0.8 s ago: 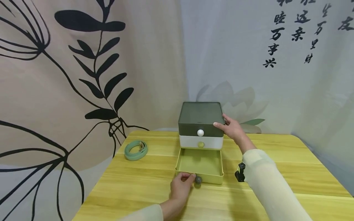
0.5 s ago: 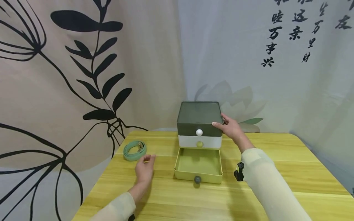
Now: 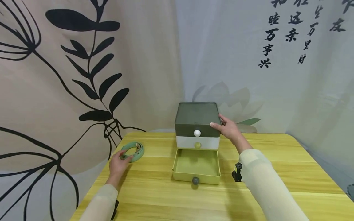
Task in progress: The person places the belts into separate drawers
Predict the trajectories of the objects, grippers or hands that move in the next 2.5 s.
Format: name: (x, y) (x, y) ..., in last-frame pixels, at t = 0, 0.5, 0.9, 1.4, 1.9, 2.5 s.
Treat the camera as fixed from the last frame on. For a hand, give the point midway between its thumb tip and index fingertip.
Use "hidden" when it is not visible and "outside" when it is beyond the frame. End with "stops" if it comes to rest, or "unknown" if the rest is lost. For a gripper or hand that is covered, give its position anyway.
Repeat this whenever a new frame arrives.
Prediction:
coiled green belt: (132, 151) (132, 151) (137, 149) (172, 160) (196, 163) (197, 164)
left hand: (125, 154) (128, 158) (132, 157) (160, 168) (187, 167) (186, 164)

